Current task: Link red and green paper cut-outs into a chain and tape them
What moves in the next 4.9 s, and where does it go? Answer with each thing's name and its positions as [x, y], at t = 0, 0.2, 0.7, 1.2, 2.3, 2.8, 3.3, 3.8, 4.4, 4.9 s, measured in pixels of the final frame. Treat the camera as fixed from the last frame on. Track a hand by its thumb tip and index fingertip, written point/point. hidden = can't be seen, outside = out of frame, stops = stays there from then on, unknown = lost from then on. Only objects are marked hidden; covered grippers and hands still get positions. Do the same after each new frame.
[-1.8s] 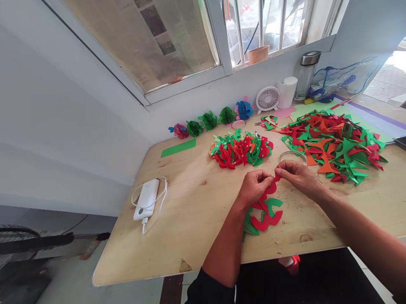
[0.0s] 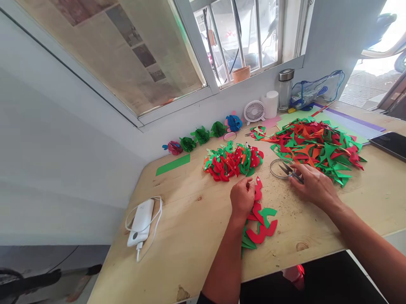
thin roll of white tape: [281, 169] [281, 169] [281, 169] [285, 169] [283, 176] [279, 179] [276, 180] [269, 178] [276, 182] [275, 182]
blue-handled thread snips: [292, 173] [298, 165] [314, 171] [319, 164] [320, 162] [328, 158] [323, 163] [309, 166] [307, 167] [317, 163]
left hand: [253, 184]/[256, 181] [253, 184]/[256, 178] [292, 184]/[291, 177] [288, 181]/[291, 182] [288, 186]/[288, 180] [287, 185]/[294, 175] [285, 184]/[289, 176] [276, 182]/[277, 173] [284, 185]/[285, 177] [282, 184]/[284, 178]
right hand: [290, 177]/[290, 168] [295, 170]/[296, 163] [311, 159]/[310, 157] [319, 158]/[317, 157] [307, 166]/[309, 168] [312, 165]/[315, 167] [308, 166]/[310, 169] [304, 166]/[298, 167] [299, 169]/[295, 169] [305, 166]/[305, 168]

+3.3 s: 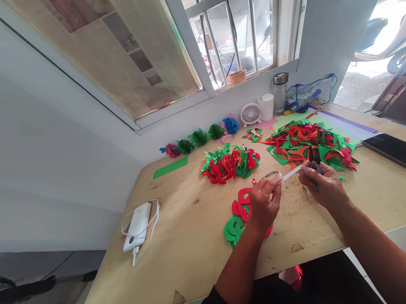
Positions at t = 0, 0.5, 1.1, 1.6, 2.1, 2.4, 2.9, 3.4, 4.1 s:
blue-handled thread snips: [315, 165] [303, 168] [300, 169] [309, 165] [304, 163] [301, 173] [294, 178] stops
left hand: [279, 186]/[283, 178] [270, 184]/[271, 175] [278, 187]/[279, 179] [277, 186]/[279, 180] [274, 186]/[276, 179] [271, 185]/[272, 177] [270, 185]/[271, 176] [271, 185]/[272, 178] [271, 185]/[272, 179]
right hand: [301, 168]/[303, 171] [298, 168]/[292, 169] [293, 171]/[289, 171] [298, 168]/[298, 170] [298, 167]/[294, 166] [300, 166]/[289, 169] [294, 171]/[285, 182] stops

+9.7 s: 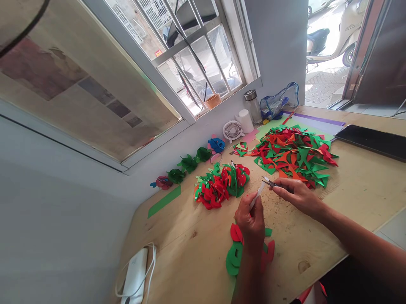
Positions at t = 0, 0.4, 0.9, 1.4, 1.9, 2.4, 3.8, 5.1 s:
right hand: [272, 189]/[271, 194] [272, 191]/[274, 200] [272, 193]/[269, 200] [272, 193]/[268, 199] [272, 193]/[269, 199] [272, 191]/[269, 198] [270, 196]/[269, 203] [270, 194]/[272, 199]

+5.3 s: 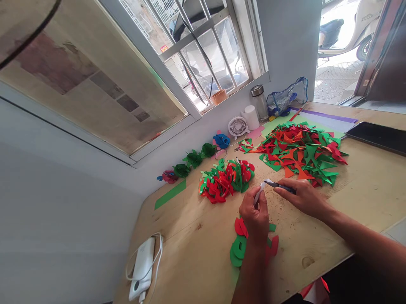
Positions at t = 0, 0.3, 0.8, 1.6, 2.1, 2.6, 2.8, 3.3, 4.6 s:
thin roll of white tape: [257, 197] [255, 197] [257, 196] [259, 197] [259, 197] [259, 198] [259, 197] [259, 194] [277, 187]
blue-handled thread snips: [279, 186] [284, 179] [280, 184] [279, 189] [279, 189] [279, 188] [279, 188] [283, 181] [279, 185]
right hand: [274, 189]/[279, 195] [277, 185]/[281, 188] [275, 189]/[279, 190] [273, 193]/[273, 196] [273, 192]/[274, 196] [274, 191]/[277, 196] [274, 190]/[279, 197] [276, 185]/[278, 183] [275, 189]/[278, 180]

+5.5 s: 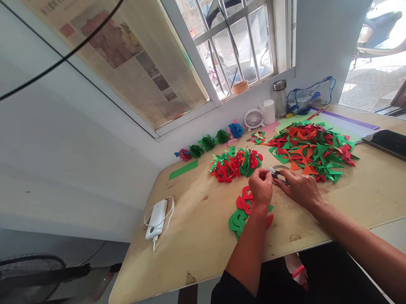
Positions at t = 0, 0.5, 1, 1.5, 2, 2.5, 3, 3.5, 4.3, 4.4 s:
red paper cut-out: [247, 193] [247, 193] [247, 193] [247, 193] [247, 193] [247, 193] [247, 193] [252, 191] [255, 185] [253, 183]
blue-handled thread snips: [279, 176] [278, 176] [280, 180] [282, 184] [286, 196] stops
left hand: [270, 173]/[271, 173] [268, 177]/[266, 178] [243, 188]/[242, 189] [250, 193]/[249, 195] [265, 205]/[263, 201] [256, 207]/[254, 203] [257, 197]/[258, 196] [250, 191]/[253, 192] [255, 187]/[255, 183] [252, 181]/[252, 178]
right hand: [275, 179]/[279, 174] [275, 179]/[280, 174] [276, 182]/[283, 179] [278, 185]/[281, 183] [271, 205]/[266, 204] [273, 210]/[272, 213] [282, 218]/[279, 213] [279, 212]/[276, 207] [258, 178]/[261, 164] [257, 176]/[259, 161]

